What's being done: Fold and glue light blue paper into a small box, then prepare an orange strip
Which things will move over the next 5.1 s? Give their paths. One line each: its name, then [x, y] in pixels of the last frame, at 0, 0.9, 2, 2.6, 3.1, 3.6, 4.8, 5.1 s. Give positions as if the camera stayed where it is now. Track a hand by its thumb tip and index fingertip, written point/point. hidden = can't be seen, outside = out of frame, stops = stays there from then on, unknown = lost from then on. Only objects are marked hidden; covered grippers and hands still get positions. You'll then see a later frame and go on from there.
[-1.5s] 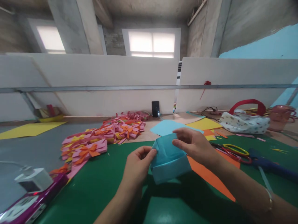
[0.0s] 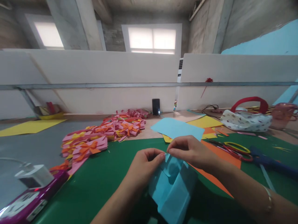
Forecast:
light blue folded paper box: [173, 185] [167, 165] [159, 166] [161, 171] [162, 171] [164, 171] stops
left hand: [169, 155]/[167, 159] [168, 152]/[166, 147] [152, 157]/[154, 141] [159, 151]/[159, 153] [151, 156]/[159, 144] [153, 157]/[160, 147] [161, 151]/[161, 156] [165, 149]/[161, 160]
right hand: [169, 152]/[168, 156] [171, 141]/[173, 148] [172, 157]/[170, 161] [164, 159]/[165, 156] [167, 157]/[167, 161] [166, 154]/[163, 153] [169, 155]/[164, 158] [170, 153]/[163, 158]

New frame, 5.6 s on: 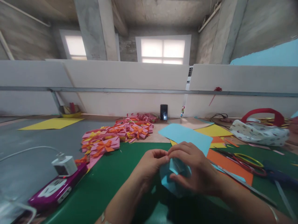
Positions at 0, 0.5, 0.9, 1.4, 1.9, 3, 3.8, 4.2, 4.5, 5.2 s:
light blue folded paper box: [174, 174] [183, 180] [183, 176] [182, 174] [181, 172] [181, 180] [179, 158] [176, 163] [174, 163] [176, 172]
left hand: [175, 159]/[171, 158] [176, 161]/[173, 159] [168, 158]/[177, 158] [170, 161]/[181, 154] [167, 158]/[176, 156] [177, 155]/[179, 159] [170, 149]/[171, 149] [169, 146]/[168, 156] [167, 146]/[165, 155] [174, 151]/[173, 160]
right hand: [175, 171]/[171, 161] [181, 159]/[177, 160] [182, 155]/[181, 158] [181, 152]/[179, 153] [180, 152]/[177, 152] [182, 156]/[180, 160] [185, 143]/[184, 146] [183, 149]/[177, 139] [182, 152]/[179, 149] [185, 156]/[171, 149]

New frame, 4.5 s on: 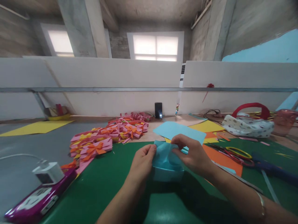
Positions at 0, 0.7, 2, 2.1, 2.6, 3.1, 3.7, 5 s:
light blue folded paper box: [167, 162] [169, 171] [175, 169] [177, 167] [177, 167] [173, 163] [171, 164] [174, 164]
left hand: [160, 145]/[158, 154] [166, 149]/[166, 159] [176, 165]/[170, 148] [178, 164]/[167, 140] [172, 155]/[174, 151] [169, 151]/[172, 151] [169, 152]/[170, 148] [167, 150]/[166, 149]
right hand: [175, 150]/[172, 147] [178, 154]/[164, 148] [182, 152]/[175, 154] [182, 150]/[175, 152] [181, 146]/[177, 151] [177, 147]/[171, 151] [173, 151]/[169, 153] [171, 151]/[168, 143]

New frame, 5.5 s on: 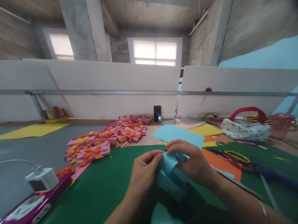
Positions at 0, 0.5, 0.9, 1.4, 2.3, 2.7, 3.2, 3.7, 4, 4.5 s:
light blue folded paper box: [172, 175] [173, 173] [174, 172] [173, 173] [175, 176] [175, 179] [177, 182] [178, 185] [177, 183] [172, 170]
right hand: [177, 159]/[168, 155] [178, 159]/[170, 155] [177, 157]/[170, 158] [176, 158]/[169, 158] [175, 158]/[177, 159] [175, 158]/[171, 158] [174, 156]/[171, 154] [172, 159]/[175, 167] [171, 158]/[172, 160] [174, 148]/[169, 142]

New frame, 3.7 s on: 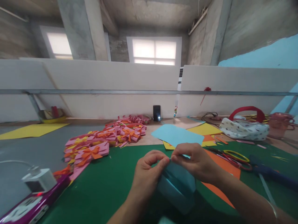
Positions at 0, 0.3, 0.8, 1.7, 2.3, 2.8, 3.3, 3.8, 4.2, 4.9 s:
light blue folded paper box: [177, 184] [176, 183] [171, 170] [161, 154] [167, 166] [173, 172] [171, 173] [168, 169] [168, 169] [164, 164]
dark blue hot glue gun: [262, 167] [262, 167] [262, 167] [262, 167] [264, 171] [281, 168] [206, 188] [197, 173] [197, 172] [202, 168]
left hand: [169, 158]/[170, 165] [168, 157]/[167, 164] [167, 156]/[167, 153] [165, 150]/[158, 148] [166, 155]/[154, 144] [168, 157]/[157, 142] [169, 156]/[158, 143] [169, 158]/[158, 143] [167, 157]/[158, 142] [158, 152]/[166, 148]
right hand: [172, 159]/[175, 166] [171, 157]/[171, 160] [173, 147]/[169, 142] [174, 144]/[179, 154] [291, 184]/[267, 170] [292, 196]/[268, 171] [231, 220]/[212, 206] [206, 203]/[198, 195] [204, 197]/[199, 192] [208, 192]/[200, 182]

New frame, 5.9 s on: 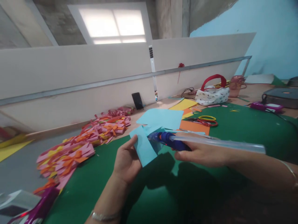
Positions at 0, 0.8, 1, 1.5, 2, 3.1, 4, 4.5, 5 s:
light blue folded paper box: [147, 144] [150, 143] [151, 144] [153, 147] [157, 155] [148, 151] [131, 131] [133, 133] [135, 135]
dark blue hot glue gun: [168, 139] [187, 128] [188, 112] [167, 115] [152, 122] [135, 120] [149, 145] [150, 137] [152, 134]
left hand: [141, 137]/[147, 130] [141, 136]/[146, 129] [141, 137]/[147, 131] [144, 138]/[153, 135] [156, 145]/[152, 134] [150, 144]/[146, 147] [129, 137]/[124, 124] [132, 140]/[131, 123] [136, 137]/[138, 124]
right hand: [175, 155]/[174, 153] [190, 142]/[190, 143] [182, 128]/[184, 129] [164, 132]/[166, 126] [158, 136]/[160, 129] [144, 135]/[140, 128] [145, 161]/[153, 161] [143, 151]/[151, 153] [145, 147]/[153, 151]

